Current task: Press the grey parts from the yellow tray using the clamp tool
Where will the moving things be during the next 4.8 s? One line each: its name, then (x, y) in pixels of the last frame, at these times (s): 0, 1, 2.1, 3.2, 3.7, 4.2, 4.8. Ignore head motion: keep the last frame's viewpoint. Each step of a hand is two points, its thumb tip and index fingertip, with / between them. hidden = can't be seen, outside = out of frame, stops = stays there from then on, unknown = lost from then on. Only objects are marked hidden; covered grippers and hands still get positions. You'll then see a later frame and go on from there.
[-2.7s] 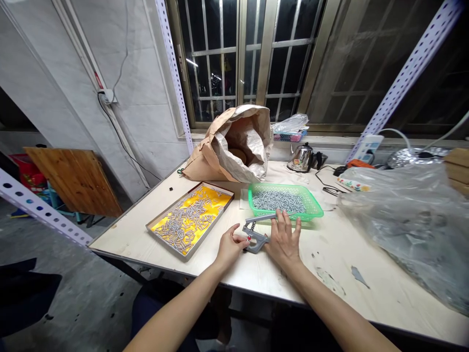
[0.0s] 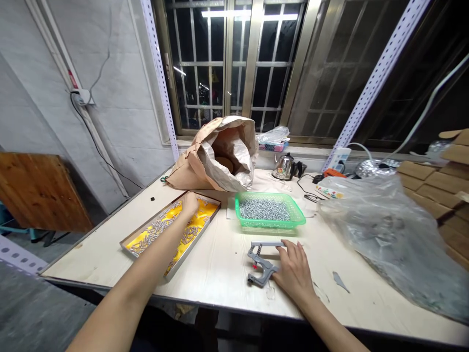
grey metal clamp tool: (264, 266) (256, 257) (248, 249) (253, 253) (251, 256) stops
small grey part: hidden (248, 264) (233, 250) hidden hidden hidden hidden
left hand: (198, 201)/(199, 200) (253, 265)/(248, 267) (232, 236)/(235, 249) (247, 200)/(241, 196) (179, 202)/(181, 202) (189, 198)/(192, 197) (198, 214)/(196, 215)
right hand: (272, 261)/(276, 250) (270, 257)/(273, 235) (264, 247)/(260, 244) (264, 252)/(266, 239) (262, 255)/(262, 241) unknown

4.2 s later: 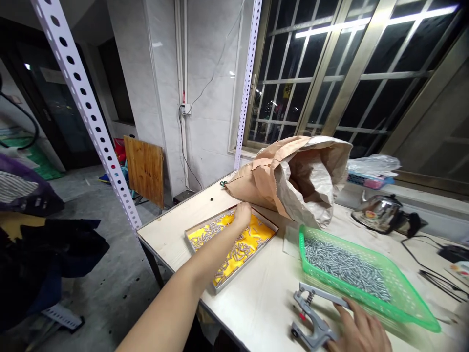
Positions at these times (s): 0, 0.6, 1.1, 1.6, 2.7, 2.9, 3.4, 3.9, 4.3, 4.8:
grey metal clamp tool: (315, 315) (314, 314) (315, 315) (315, 318) (328, 324) (329, 337) stops
small grey part: hidden (255, 232) (298, 315) (299, 318) (302, 305) hidden hidden hidden hidden hidden
small grey part: hidden hidden hidden hidden hidden hidden hidden hidden (301, 314) (311, 341)
left hand: (248, 208)/(250, 207) (259, 230)/(257, 231) (304, 319)/(291, 282) (304, 326)/(293, 278) (304, 296)/(305, 301) (322, 257)/(317, 252) (239, 213)/(238, 212) unknown

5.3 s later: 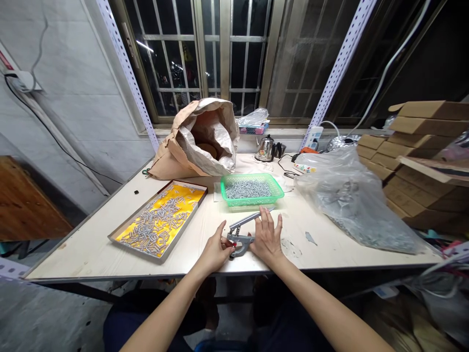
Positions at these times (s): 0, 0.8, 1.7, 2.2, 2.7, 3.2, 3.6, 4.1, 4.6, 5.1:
grey metal clamp tool: (243, 240) (241, 240) (238, 228) (234, 227) (252, 232) (249, 235) (248, 236) (247, 237) (246, 239) (242, 238)
small grey part: (234, 247) (233, 248) (214, 238) (228, 238) hidden hidden hidden hidden hidden hidden
small grey part: hidden hidden hidden hidden hidden hidden (229, 232) (239, 244) (238, 247) (233, 248)
left hand: (235, 249)/(225, 221) (234, 249)/(221, 224) (213, 239)/(217, 239) (236, 236)/(230, 242) (229, 175)/(227, 175) (191, 197)/(193, 198) (228, 228)/(229, 228) (239, 243)/(238, 247) (241, 249)/(240, 253) (236, 244)/(234, 245)
right hand: (252, 232)/(254, 217) (250, 231)/(251, 219) (248, 230)/(251, 230) (241, 224)/(246, 213) (257, 230)/(264, 220) (252, 231)/(260, 221) (258, 228)/(259, 217) (259, 232)/(259, 217) (257, 233)/(259, 218) (252, 228)/(254, 218)

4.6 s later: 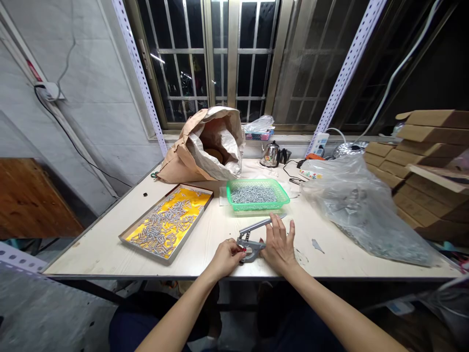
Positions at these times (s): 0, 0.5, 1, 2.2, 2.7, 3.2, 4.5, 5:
grey metal clamp tool: (252, 244) (247, 243) (237, 233) (247, 237) (247, 239) (244, 239) (245, 242) (243, 235)
small grey part: (244, 252) (239, 253) (225, 240) hidden hidden hidden hidden hidden
small grey part: hidden hidden hidden hidden hidden (231, 240) (238, 252) (224, 239)
left hand: (247, 254)/(246, 259) (242, 249)/(240, 250) (223, 235)/(231, 242) unknown
right hand: (263, 239)/(264, 223) (258, 234)/(259, 224) (244, 232)/(248, 223) (255, 234)/(257, 221) (256, 235)/(255, 222) (252, 233)/(256, 220) (255, 234)/(255, 221) (255, 234)/(257, 234)

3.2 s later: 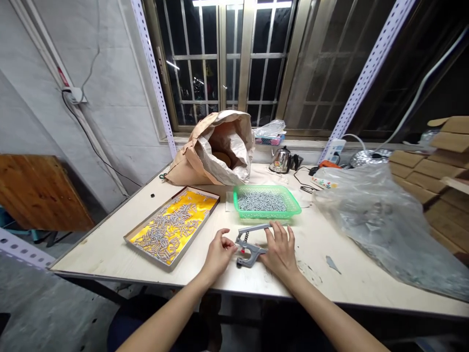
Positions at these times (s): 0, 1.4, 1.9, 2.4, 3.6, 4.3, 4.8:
grey metal clamp tool: (251, 248) (251, 252) (250, 243) (247, 242) (268, 257) (262, 257) (261, 256)
small grey part: (237, 248) (244, 262) (230, 248) (240, 252) hidden hidden hidden
small grey part: hidden hidden hidden hidden hidden (234, 243) (253, 264)
left hand: (236, 247)/(230, 231) (244, 264)/(237, 233) (231, 245)/(232, 246) (245, 251)/(243, 258) unknown
right hand: (260, 242)/(264, 228) (263, 244)/(264, 230) (263, 244)/(264, 244) (258, 237)/(259, 227) (273, 253)/(278, 240) (274, 251)/(273, 232) (272, 253)/(275, 233)

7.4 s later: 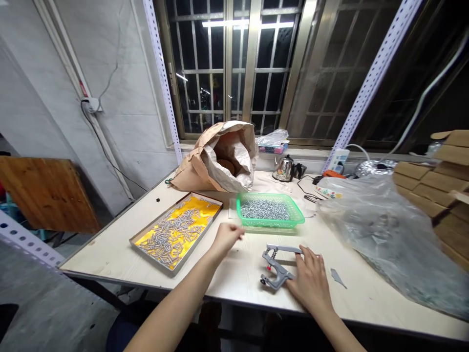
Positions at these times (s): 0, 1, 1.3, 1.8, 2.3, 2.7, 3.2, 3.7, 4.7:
grey metal clamp tool: (278, 269) (278, 275) (272, 272) (271, 275) (270, 274) (268, 271) (268, 270) (265, 270) (250, 252)
small grey part: hidden hidden hidden hidden hidden (254, 271) (259, 277) (255, 276) (240, 259)
left hand: (247, 226)/(247, 232) (184, 209)/(185, 208) (180, 212)/(179, 212) (187, 202)/(185, 202) (195, 202)/(196, 201) (255, 273)/(252, 273) (260, 280)/(258, 281) (256, 279)/(255, 280) (236, 252)/(242, 258)
right hand: (286, 270)/(296, 256) (286, 274)/(292, 258) (280, 269)/(287, 252) (276, 275)/(285, 256) (276, 270)/(285, 254) (281, 271)/(285, 248) (283, 272)/(289, 248) (279, 267)/(285, 247) (264, 251)/(267, 248)

